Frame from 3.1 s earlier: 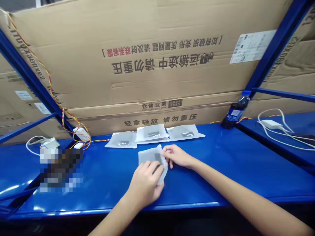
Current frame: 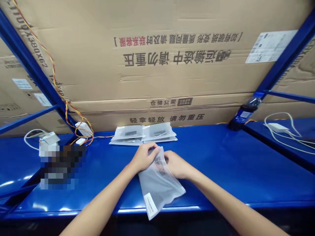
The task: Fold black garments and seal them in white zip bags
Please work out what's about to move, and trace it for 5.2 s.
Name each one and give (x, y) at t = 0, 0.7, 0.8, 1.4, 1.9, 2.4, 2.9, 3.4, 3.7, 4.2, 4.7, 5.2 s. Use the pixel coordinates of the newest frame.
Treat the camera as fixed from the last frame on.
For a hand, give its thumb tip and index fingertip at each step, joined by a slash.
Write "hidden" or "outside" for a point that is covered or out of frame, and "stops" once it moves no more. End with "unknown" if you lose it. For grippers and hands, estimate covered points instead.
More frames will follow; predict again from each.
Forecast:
frosted white zip bag: (158, 184) (133, 172) (123, 167) stops
black garment: hidden (169, 169) (167, 169) (189, 172) (183, 168) (189, 167) (189, 183) (180, 190) (178, 185) (179, 173) (182, 181) (179, 172)
left hand: (159, 147)/(158, 154) (138, 141)/(137, 142) (144, 147)/(145, 147) (171, 177)/(172, 167) (150, 171)/(154, 161) (160, 176)/(162, 180) (175, 172)/(175, 170) (167, 148)/(162, 153) (164, 145)/(161, 149) (170, 200)/(168, 183) (144, 183)/(146, 180) (173, 178)/(176, 171)
right hand: (156, 169)/(160, 167) (168, 178)/(172, 162) (168, 179)/(167, 169) (205, 164)/(211, 158) (220, 159)/(220, 157) (233, 166)/(237, 166) (214, 167)/(206, 161) (195, 142)/(193, 148) (195, 146)/(194, 147) (213, 189)/(204, 171) (233, 186)/(226, 181) (208, 163)/(208, 165)

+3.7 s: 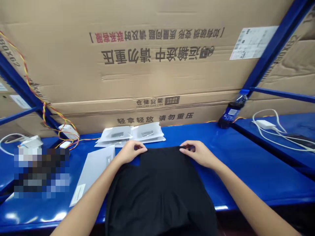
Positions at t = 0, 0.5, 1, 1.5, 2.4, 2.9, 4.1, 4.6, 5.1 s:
frosted white zip bag: (94, 170) (94, 170) (94, 170) (94, 170) (94, 170) (94, 170) (126, 174) (135, 171) (120, 177)
black garment: (160, 190) (160, 177) (161, 187) (161, 176) (168, 176) (154, 169) hidden (137, 209) hidden
left hand: (147, 148)/(145, 152) (147, 209)/(147, 189) (119, 191)/(123, 188) (151, 183)/(156, 176) (149, 196)/(155, 190) (137, 192)/(144, 185) (120, 195)/(136, 177) (120, 203)/(143, 171) (129, 194)/(147, 177)
right hand: (178, 148)/(179, 148) (194, 193)/(186, 174) (213, 189)/(208, 183) (190, 165)/(192, 167) (186, 169)/(194, 169) (150, 183)/(144, 178) unknown

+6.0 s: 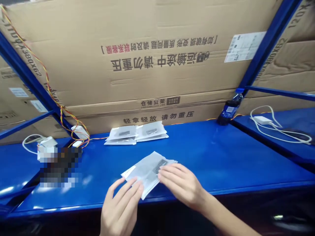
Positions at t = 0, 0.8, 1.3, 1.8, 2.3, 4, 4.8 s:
frosted white zip bag: (149, 172) (174, 121) (180, 128) stops
frosted white zip bag: (151, 130) (151, 130) (151, 130) (164, 165) (149, 167) (145, 167) (119, 175)
left hand: (135, 194)/(144, 192) (136, 178)/(138, 172) (135, 177)/(138, 172) (135, 149)/(137, 147) (145, 140)/(141, 147) (143, 140)/(144, 145) (118, 142)/(121, 143)
right hand: (166, 180)/(158, 178) (184, 127)/(173, 121) (158, 130)/(160, 137) (159, 138)/(164, 141) (149, 149)/(159, 153) unknown

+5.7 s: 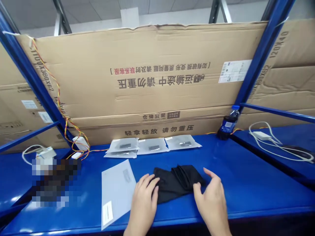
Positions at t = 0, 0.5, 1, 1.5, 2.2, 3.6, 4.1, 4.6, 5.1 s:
black garment: (177, 182) (174, 181) (172, 182) (174, 192) (171, 200) (164, 199) (172, 180) (179, 180) (173, 182)
left hand: (155, 186)/(160, 178) (139, 187)/(143, 176) (148, 173)/(147, 177) (152, 215)/(152, 222) (155, 158)/(152, 164) unknown
right hand: (194, 177)/(200, 171) (199, 173)/(199, 170) (193, 164)/(194, 164) (225, 205)/(221, 205) (188, 156)/(188, 159) (226, 212)/(217, 210) (194, 168)/(194, 168) (202, 161)/(205, 159) (185, 176)/(181, 173)

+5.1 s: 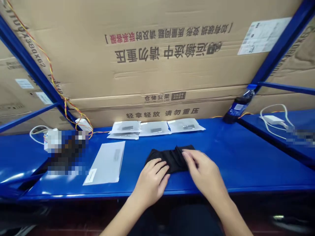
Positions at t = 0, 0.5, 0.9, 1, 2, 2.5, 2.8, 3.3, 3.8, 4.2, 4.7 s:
frosted white zip bag: (106, 163) (106, 163) (106, 163) (106, 163) (145, 163) (149, 159) (146, 151) (155, 152) (165, 156) (166, 160) (171, 163)
black garment: (171, 160) (186, 156) (171, 159) (171, 159) (218, 164) (154, 181) hidden hidden hidden hidden hidden
left hand: (167, 175)/(170, 168) (161, 174)/(166, 174) (148, 168)/(150, 169) (139, 161)/(139, 160) (135, 176)/(149, 158) (145, 186)/(166, 159) (149, 171)/(172, 157) (147, 171)/(159, 165) (152, 171)/(160, 173) (149, 171)/(156, 174) (153, 176)/(160, 177)
right hand: (183, 155)/(180, 153) (203, 147)/(208, 149) (167, 169)/(168, 160) (168, 168)/(169, 154) (202, 171)/(214, 154) (160, 171)/(151, 162) unknown

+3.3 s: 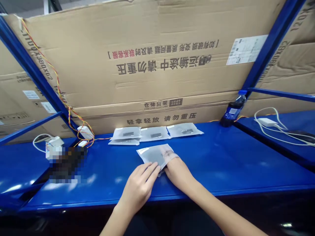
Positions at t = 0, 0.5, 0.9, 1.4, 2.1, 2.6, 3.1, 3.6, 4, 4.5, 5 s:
frosted white zip bag: (157, 157) (167, 160) (168, 164) (173, 167) (166, 164) (164, 160) (169, 133) (180, 128) stops
frosted white zip bag: (155, 134) (155, 134) (155, 134) (155, 134) (155, 134) (155, 134) (155, 134) (155, 134) (152, 131) (163, 153) (157, 157)
left hand: (150, 176)/(161, 169) (155, 176)/(162, 177) (152, 176)/(158, 178) (156, 180)/(163, 182) (149, 177)/(154, 179) (144, 174)/(150, 175) (149, 172)/(149, 166) (152, 173)/(154, 171) (152, 173)/(155, 173) (135, 153)/(135, 154) (149, 137)/(145, 147)

